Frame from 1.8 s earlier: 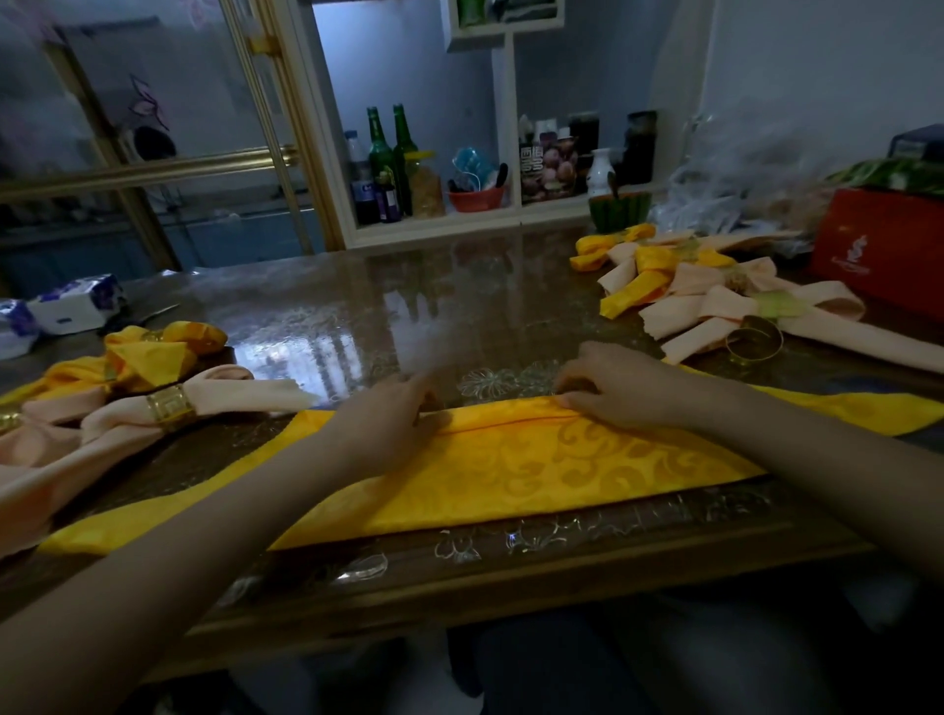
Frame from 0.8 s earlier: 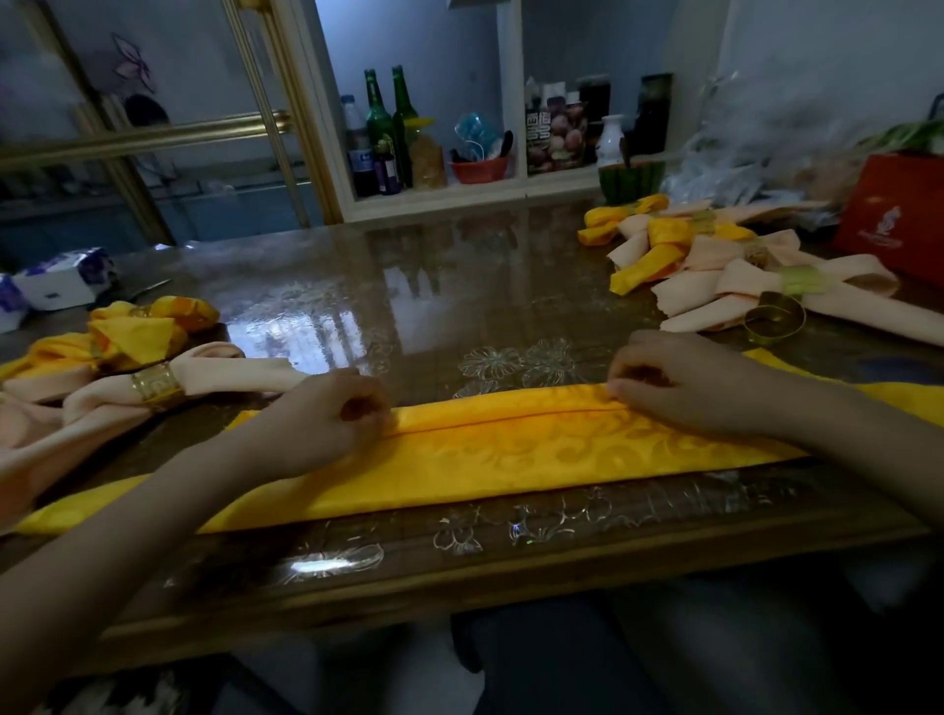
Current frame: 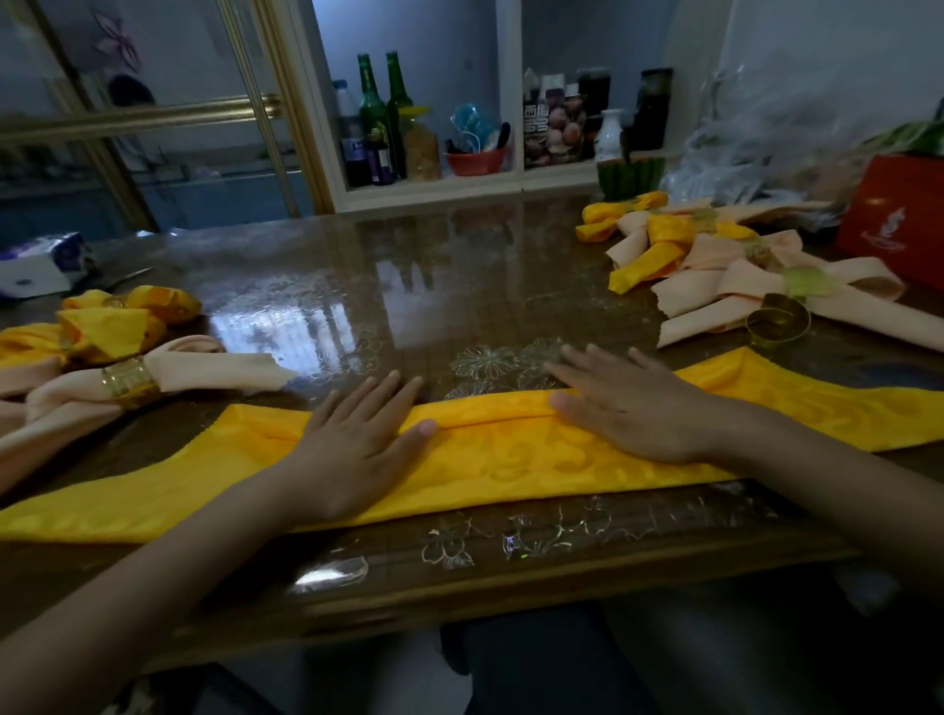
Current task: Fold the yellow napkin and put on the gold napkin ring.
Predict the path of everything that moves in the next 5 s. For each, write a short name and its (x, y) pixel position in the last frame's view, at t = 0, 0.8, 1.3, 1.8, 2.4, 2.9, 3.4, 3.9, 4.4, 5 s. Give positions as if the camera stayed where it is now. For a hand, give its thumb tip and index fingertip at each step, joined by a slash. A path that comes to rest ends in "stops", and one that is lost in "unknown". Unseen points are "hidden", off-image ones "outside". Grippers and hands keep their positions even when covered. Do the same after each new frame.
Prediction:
yellow patterned napkin: (494, 447) (491, 462) (495, 452) (502, 468) (498, 460) (537, 448) (498, 371) (494, 372) (428, 383) (404, 389)
left hand: (430, 427)/(425, 370) (390, 444)/(385, 443) (372, 458)/(387, 444) (419, 482)/(419, 473) (416, 492)/(423, 470) (541, 436)/(546, 416) (476, 360)/(484, 343) (499, 378)/(490, 386) (372, 377)/(384, 377) (353, 370)/(331, 380)
right hand: (555, 401)/(535, 359) (596, 431)/(588, 430) (617, 447)/(589, 431) (600, 452)/(581, 453) (614, 532)/(571, 446) (616, 485)/(554, 432) (627, 389)/(632, 376) (415, 463)/(424, 471) (453, 414)/(445, 392) (449, 414)/(435, 386)

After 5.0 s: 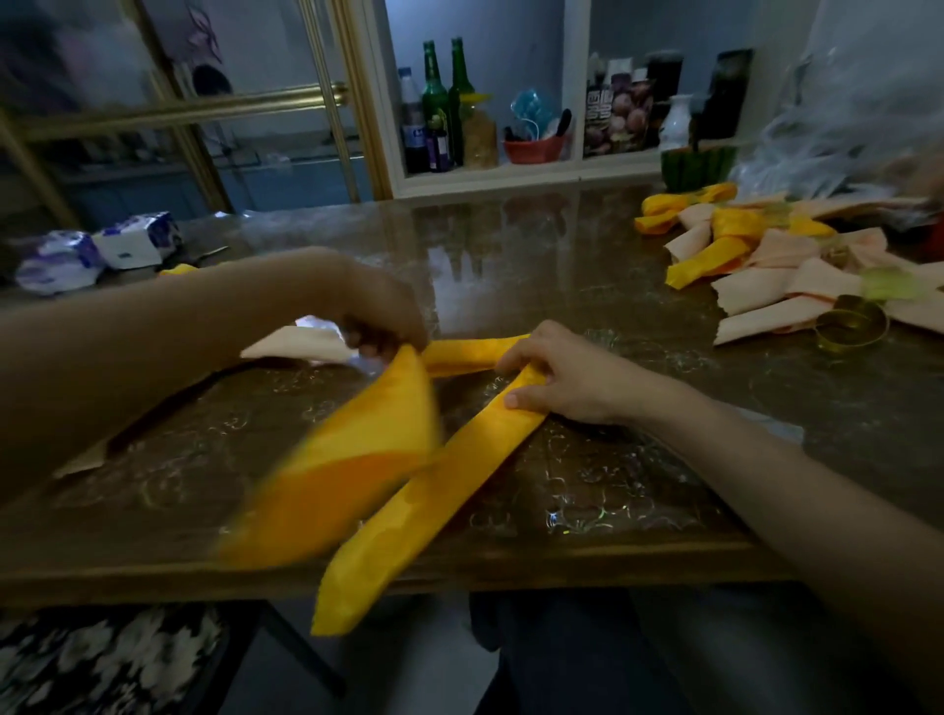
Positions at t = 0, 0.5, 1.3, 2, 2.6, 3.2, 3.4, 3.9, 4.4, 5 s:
yellow patterned napkin: (457, 369) (524, 407) (552, 387) (534, 398) (530, 394) (541, 391) (557, 386) (558, 376) (538, 376) (535, 322)
gold napkin ring: (851, 326) (851, 326) (779, 353) (616, 388) (602, 374) (582, 358) (565, 358) (564, 351) (553, 344) (548, 279)
left hand: (411, 348)/(390, 356) (526, 379)/(522, 347) (615, 408)/(621, 357) (611, 381)/(605, 373) (624, 388)/(616, 325) (622, 379)/(600, 319) (589, 376)/(577, 320) (584, 373)/(572, 313) (564, 323)/(514, 336) (534, 308)/(549, 288)
right hand: (499, 396)/(486, 368) (526, 357)/(504, 361) (768, 326)/(759, 327) (619, 389)/(603, 380) (609, 364)/(606, 359) (615, 333)/(617, 332) (647, 310)/(638, 299) (577, 354)/(562, 359) (560, 344)/(546, 372) (551, 291)/(529, 291)

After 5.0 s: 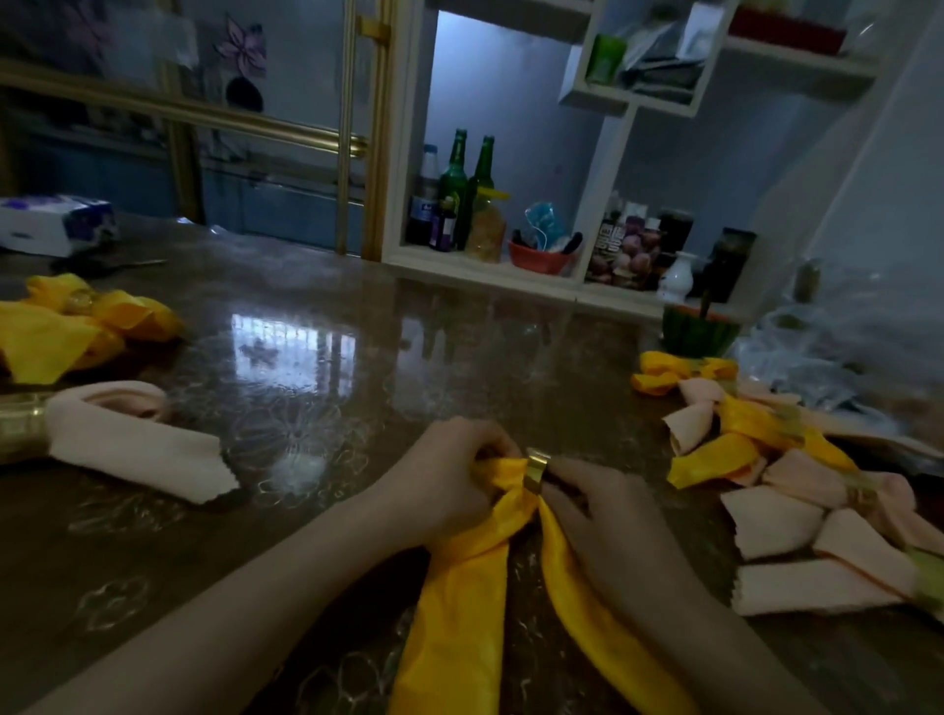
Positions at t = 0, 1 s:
yellow patterned napkin: (501, 509) (527, 550)
gold napkin ring: (535, 470) (543, 491)
left hand: (504, 483)/(530, 464) (559, 518)/(586, 439)
right hand: (533, 475)/(504, 463) (548, 490)/(513, 485)

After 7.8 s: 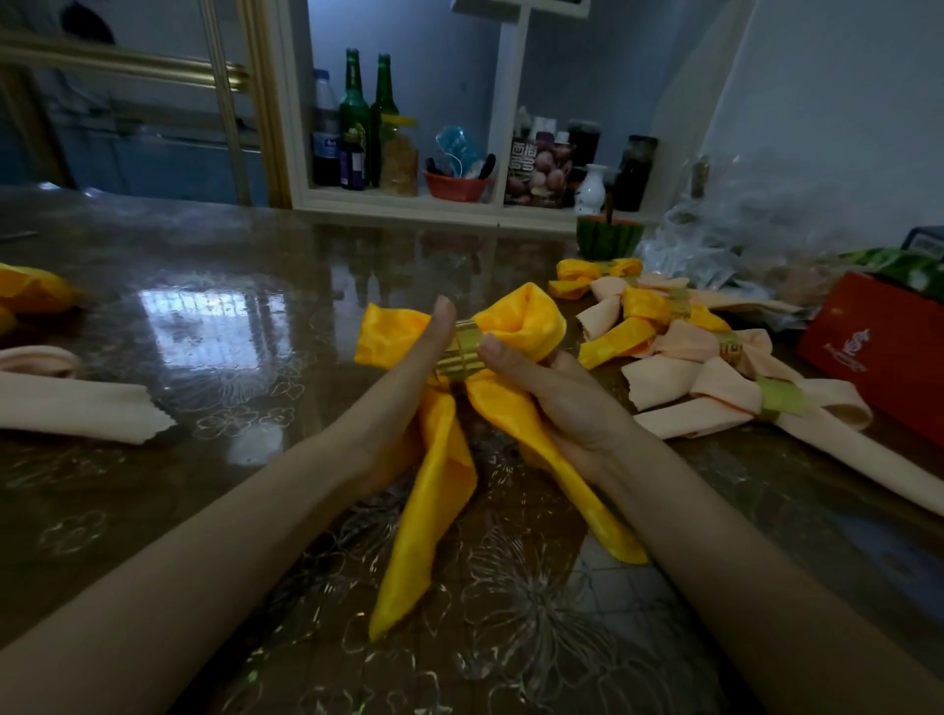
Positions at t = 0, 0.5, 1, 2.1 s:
yellow patterned napkin: (460, 376) (404, 356) (396, 364) (459, 379)
gold napkin ring: (460, 349) (392, 329) (365, 309) (461, 356)
right hand: (479, 349)/(460, 341) (455, 375)/(456, 373) (456, 350)/(448, 347) (471, 353)/(466, 372)

